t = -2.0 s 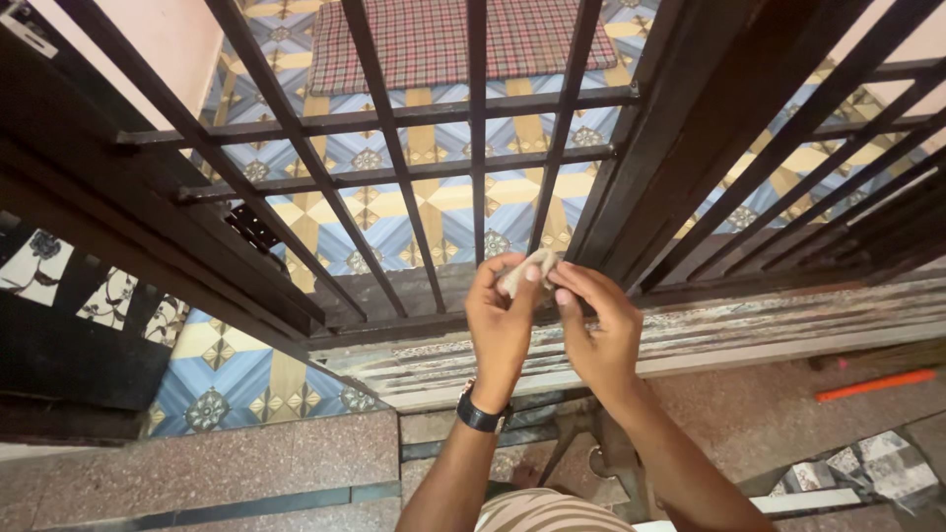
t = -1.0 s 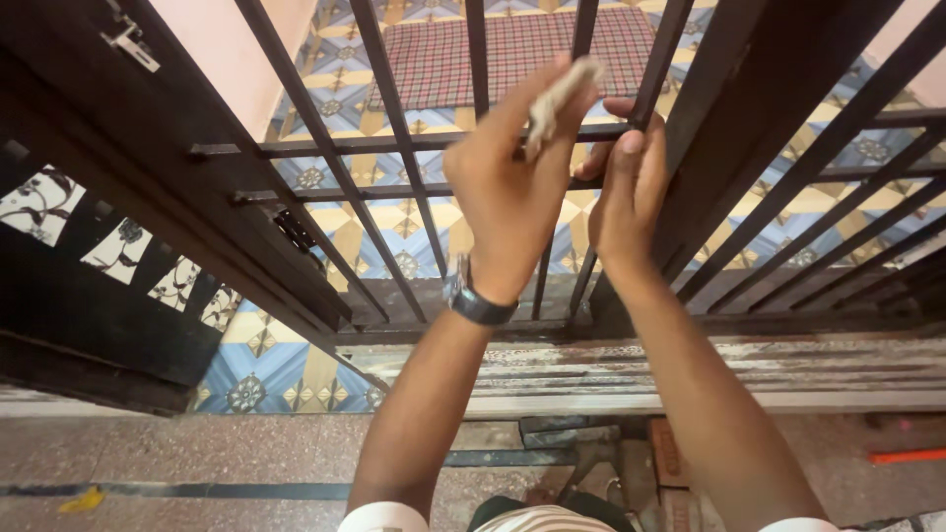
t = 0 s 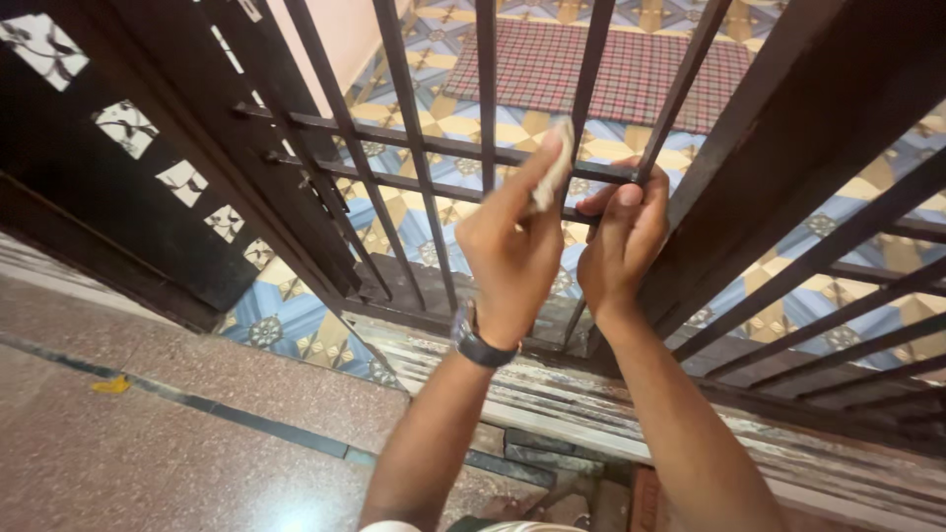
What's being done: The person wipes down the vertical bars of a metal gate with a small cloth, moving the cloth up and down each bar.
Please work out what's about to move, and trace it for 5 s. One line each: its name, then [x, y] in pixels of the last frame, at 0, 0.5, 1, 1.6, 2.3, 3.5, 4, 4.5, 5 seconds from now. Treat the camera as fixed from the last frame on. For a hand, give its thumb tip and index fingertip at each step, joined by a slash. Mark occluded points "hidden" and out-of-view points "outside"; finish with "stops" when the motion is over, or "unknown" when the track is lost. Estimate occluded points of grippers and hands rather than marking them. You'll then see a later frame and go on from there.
small off-white cloth: [553, 167] [555, 201] [545, 186] [547, 229] [548, 236] [520, 283] [518, 307] [511, 325] [510, 318]
left hand: [549, 170]/[549, 124] [546, 208]/[550, 168] [536, 195]/[543, 156] [532, 238]/[554, 200] [533, 251]/[542, 212] [520, 292]/[524, 264] [511, 319]/[517, 288] [507, 333]/[514, 308] [506, 326]/[513, 304]
right hand: [633, 190]/[614, 169] [627, 202]/[604, 189] [627, 203]/[607, 191] [650, 209]/[631, 197] [669, 204]/[645, 204] [671, 206]/[630, 225] [674, 200]/[633, 218] [680, 199]/[637, 212] [676, 197]/[636, 210]

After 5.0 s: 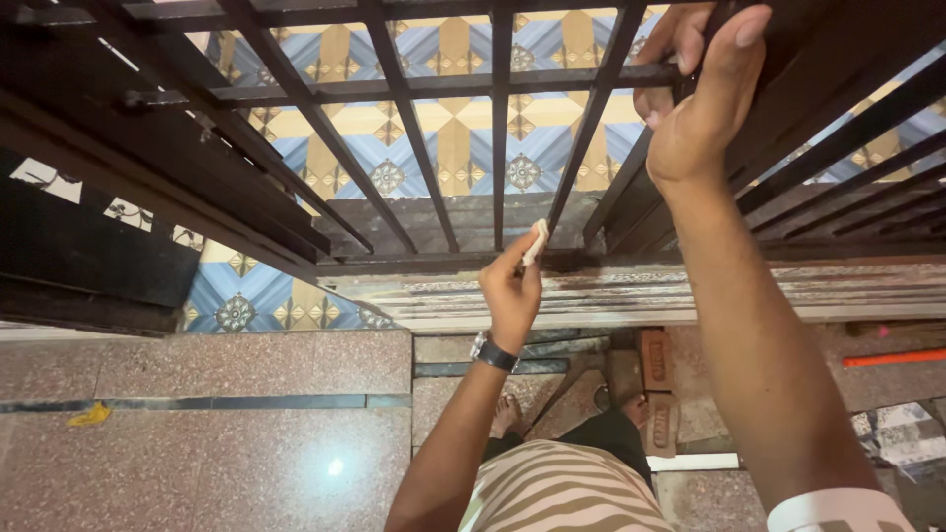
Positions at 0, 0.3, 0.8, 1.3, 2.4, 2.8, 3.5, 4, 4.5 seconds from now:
small off-white cloth: [535, 242] [535, 236] [538, 243] [526, 247] [521, 233] [525, 232] [523, 288] [581, 245] [566, 245]
left hand: [533, 252]/[535, 227] [539, 245]/[538, 221] [529, 259]/[537, 231] [536, 258]/[538, 237] [536, 248]/[539, 241] [535, 248]/[539, 236] [528, 282]/[523, 262] [509, 258]/[482, 224] [540, 217]/[545, 188]
right hand: [767, 31]/[687, 71] [771, 28]/[690, 69] [764, 32]/[694, 61] [771, 32]/[692, 70] [769, 27]/[694, 61] [761, 28]/[690, 60] [530, 329]/[536, 272] [596, 262]/[586, 244] [579, 249]/[567, 225]

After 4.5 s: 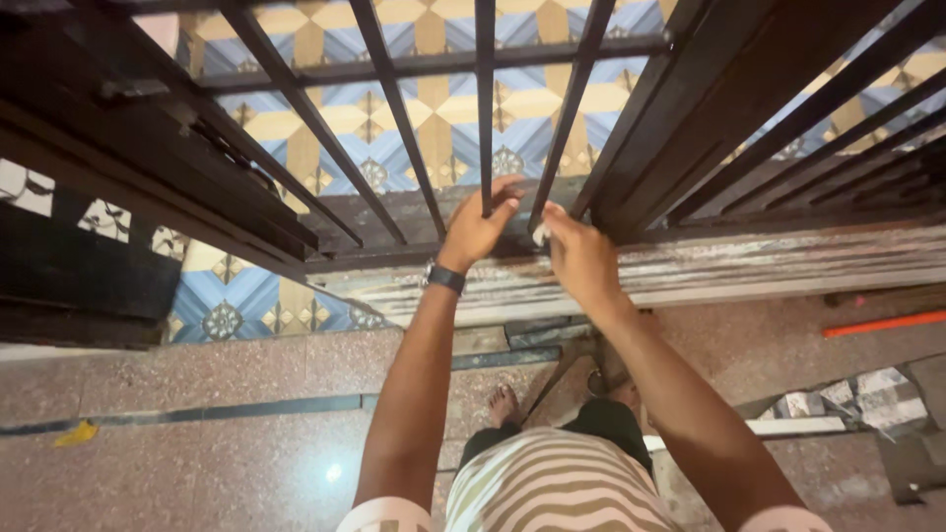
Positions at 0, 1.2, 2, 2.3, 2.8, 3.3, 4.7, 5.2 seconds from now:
small off-white cloth: [542, 232] [535, 230] [553, 218] [537, 212] [537, 210] [536, 213] [551, 97] [567, 131]
left hand: [515, 205]/[518, 176] [500, 213]/[520, 205] [505, 218]/[519, 185] [503, 218]/[519, 184] [504, 219]/[520, 192] [507, 215]/[522, 194] [499, 218]/[517, 194] [498, 217]/[516, 195]
right hand: [555, 236]/[542, 212] [546, 234]/[535, 212] [553, 221]/[543, 213] [547, 217]/[537, 210] [549, 211]/[538, 204] [541, 215]/[533, 214] [582, 93]/[567, 111] [585, 144]/[568, 114]

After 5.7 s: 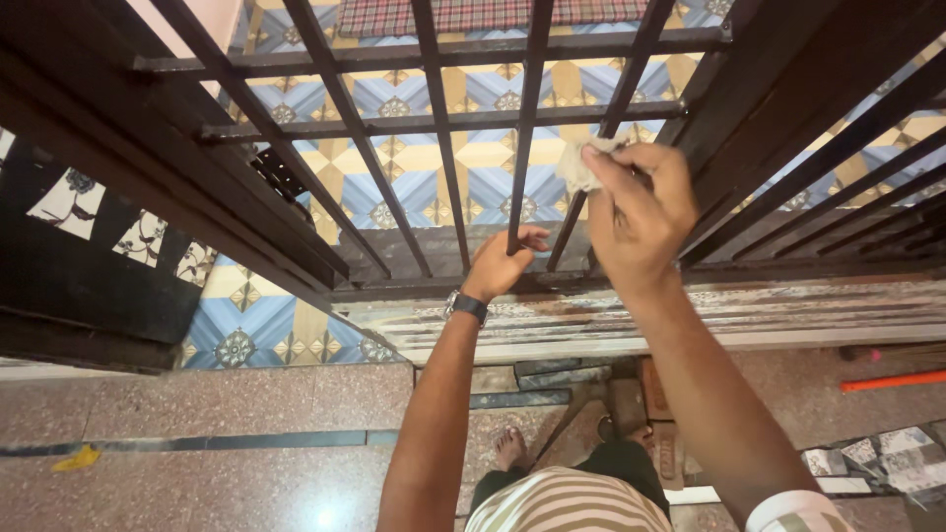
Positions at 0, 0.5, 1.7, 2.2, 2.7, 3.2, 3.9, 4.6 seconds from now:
small off-white cloth: [582, 166] [566, 216] [566, 200] [588, 126] [609, 82] hidden hidden [646, 110]
right hand: [606, 180]/[591, 154] [584, 224]/[567, 207] [586, 211]/[570, 194] [613, 134]/[599, 108] [632, 78]/[613, 47] outside outside [642, 140]/[657, 93]

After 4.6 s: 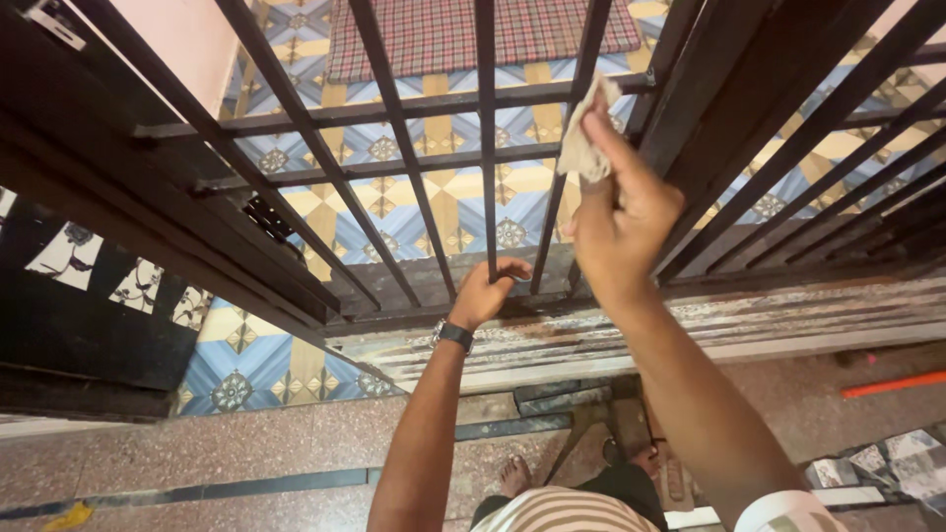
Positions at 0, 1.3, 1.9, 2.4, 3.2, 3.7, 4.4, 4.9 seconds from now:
small off-white cloth: [587, 136] [587, 146] [586, 150] [564, 217] [575, 206] [541, 283] [541, 292] [544, 292]
right hand: [587, 163]/[593, 121] [584, 160]/[588, 135] [581, 164]/[582, 125] [567, 238]/[568, 195] [576, 222]/[569, 189] [544, 299]/[543, 272] [543, 304]/[541, 281] [556, 308]/[542, 285]

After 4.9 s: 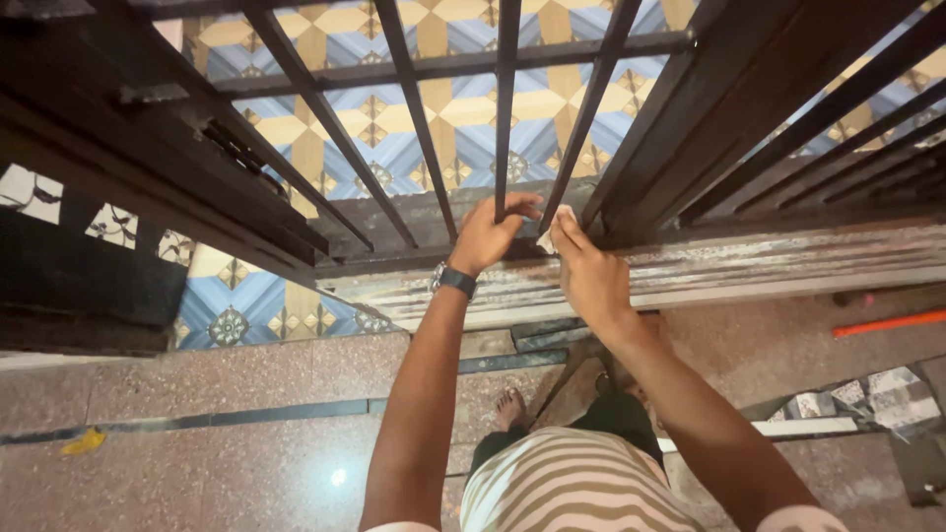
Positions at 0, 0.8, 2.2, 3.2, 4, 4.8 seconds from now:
small off-white cloth: [556, 232] [550, 232] [498, 251] [555, 173] [567, 118] [531, 216]
left hand: [514, 218]/[535, 197] [512, 217]/[534, 199] [505, 253]/[496, 246] [545, 178]/[550, 163] [553, 112]/[569, 101] [538, 220]/[535, 213]
right hand: [567, 249]/[554, 224] [562, 243]/[547, 217] [583, 245]/[603, 212] [627, 152]/[592, 162] stops

